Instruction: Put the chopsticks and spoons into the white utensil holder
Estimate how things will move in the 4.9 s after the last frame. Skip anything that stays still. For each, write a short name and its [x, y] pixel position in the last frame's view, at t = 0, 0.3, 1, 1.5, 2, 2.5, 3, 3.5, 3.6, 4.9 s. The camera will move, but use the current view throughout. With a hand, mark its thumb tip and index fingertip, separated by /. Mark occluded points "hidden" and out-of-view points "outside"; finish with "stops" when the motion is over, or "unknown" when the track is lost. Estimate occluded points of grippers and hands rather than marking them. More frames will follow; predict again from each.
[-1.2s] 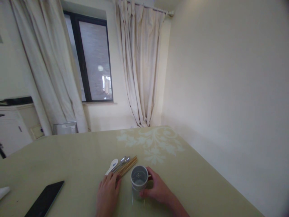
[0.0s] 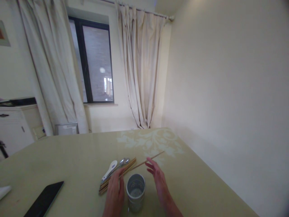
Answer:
wooden chopstick: [143, 163] [155, 160] [141, 173] [137, 173] stops
wooden chopstick: hidden hidden hidden hidden [136, 170] [161, 161] [146, 155] [142, 169] [141, 172] [138, 172]
left hand: [122, 177]/[124, 169] [130, 179]/[131, 177] [116, 181]/[118, 181] [117, 179]/[119, 180] [127, 178]/[130, 179] [115, 177]/[118, 173] [117, 178]/[119, 179] [119, 178]/[121, 181] [118, 178]/[120, 181] [119, 176]/[121, 175]
right hand: [157, 168]/[148, 159] [170, 168]/[158, 158] [151, 183]/[140, 176] [152, 180]/[140, 173] [153, 166]/[139, 171] [167, 158]/[165, 153] [148, 147]/[153, 142] [141, 159]/[142, 164] [140, 162]/[140, 168] [146, 157]/[147, 165]

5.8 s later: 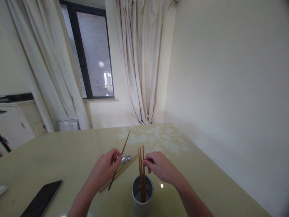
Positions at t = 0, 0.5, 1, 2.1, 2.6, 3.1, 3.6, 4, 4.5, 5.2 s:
wooden chopstick: [119, 160] [141, 162] [150, 162] [145, 171] [145, 172] hidden hidden hidden hidden hidden
wooden chopstick: hidden hidden hidden [124, 160] [143, 162] [144, 167] [137, 171] stops
wooden chopstick: hidden hidden hidden hidden hidden [123, 167] [122, 166] [142, 157] [151, 162] [147, 171]
left hand: [122, 155]/[120, 160] [142, 164]/[140, 167] [120, 169]/[122, 170] [125, 159]/[124, 164] [133, 159]/[135, 165] [118, 169]/[121, 170] [119, 167]/[120, 168] [138, 165]/[135, 166] [132, 153]/[131, 155] [115, 168]/[117, 167]
right hand: [143, 161]/[145, 171] [145, 153]/[143, 157] [153, 151]/[153, 157] [146, 157]/[148, 166] [150, 150]/[147, 154] [145, 155]/[143, 160] [145, 153]/[143, 162] [145, 153]/[141, 151] [153, 152]/[153, 158] [148, 161]/[152, 169]

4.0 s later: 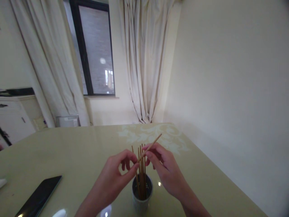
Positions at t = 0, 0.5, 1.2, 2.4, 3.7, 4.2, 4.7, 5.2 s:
wooden chopstick: [143, 156] [151, 161] [147, 170] hidden hidden hidden hidden hidden
small metal spoon: [125, 159] [125, 159] [125, 159] [142, 169] [145, 174] stops
large metal spoon: [122, 158] [122, 158] [122, 158] hidden [137, 155] [143, 156] [139, 173] [135, 177]
white ceramic spoon: [114, 159] [114, 159] [114, 159] [114, 159] [114, 159] [114, 159] [111, 161] [118, 141]
left hand: [138, 164]/[135, 165] [132, 152]/[131, 154] [114, 165]/[117, 165] [137, 164]/[136, 169] [135, 157]/[132, 163] [140, 164]/[143, 166] [105, 167]/[106, 165] [115, 146]/[117, 143]
right hand: [146, 152]/[142, 150] [153, 151]/[154, 157] [148, 161]/[152, 169] [155, 150]/[152, 156] [144, 154]/[143, 147] [152, 151]/[149, 147] [143, 165]/[142, 168] [143, 154]/[142, 151]

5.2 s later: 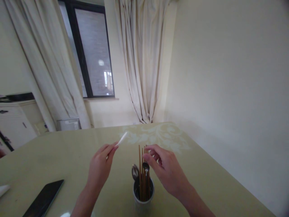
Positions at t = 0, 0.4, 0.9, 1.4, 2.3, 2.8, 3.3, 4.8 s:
white utensil holder: [144, 196] [144, 196] [144, 196] [146, 191] [178, 158] [178, 160] [178, 160] [136, 201]
white ceramic spoon: [119, 143] [148, 158] [145, 185] [134, 190] stops
left hand: [116, 147]/[118, 145] [136, 161]/[141, 149] [129, 176]/[127, 160] [150, 199]/[140, 170] [142, 184]/[138, 172] [146, 192]/[139, 199] unknown
right hand: [144, 154]/[144, 152] [155, 151]/[152, 153] [143, 174]/[143, 176] [150, 194]/[159, 170] [174, 154]/[184, 149] [121, 206]/[127, 187] [139, 193]/[141, 168] outside/[133, 178]

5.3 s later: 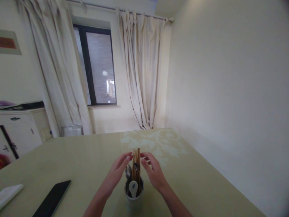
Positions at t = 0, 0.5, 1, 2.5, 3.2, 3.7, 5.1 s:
bundle of wooden chopsticks: [136, 165] [136, 163] [152, 150] [132, 142] [139, 151] [122, 150] [112, 172]
left hand: [130, 157]/[133, 154] [137, 162]/[139, 167] [140, 170]/[141, 170] [135, 162]/[136, 172] [144, 173]/[151, 173] [121, 164]/[129, 159] [120, 176]/[119, 167]
right hand: [142, 159]/[139, 156] [133, 151]/[135, 158] [169, 132]/[165, 136] [155, 139]/[151, 135] [164, 150]/[156, 150] [150, 147]/[150, 133] [140, 164]/[139, 167]

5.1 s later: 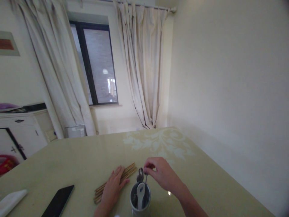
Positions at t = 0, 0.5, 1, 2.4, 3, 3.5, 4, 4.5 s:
small metal spoon: [146, 180] [149, 159] [142, 156] [128, 169] stops
large metal spoon: [140, 178] [140, 178] [140, 178] [145, 173] [135, 164] [121, 169] [123, 168] [123, 168]
white ceramic spoon: [140, 195] [140, 195] [140, 195] [140, 195] [140, 195] [144, 195] [143, 193] [145, 169]
bundle of wooden chopsticks: [116, 183] [124, 174] stops
left hand: [125, 179]/[123, 169] [131, 175]/[135, 168] [130, 168]/[129, 158] [124, 167]/[128, 168] [134, 163]/[137, 164] [119, 168]/[122, 168] [122, 164]/[124, 162] [147, 174]/[148, 168]
right hand: [145, 169]/[144, 173] [164, 144]/[164, 144] [151, 151]/[150, 151] [150, 156]/[150, 156] [141, 167]/[141, 159] [144, 189]/[141, 181] [144, 184]/[142, 182] [149, 161]/[150, 165]

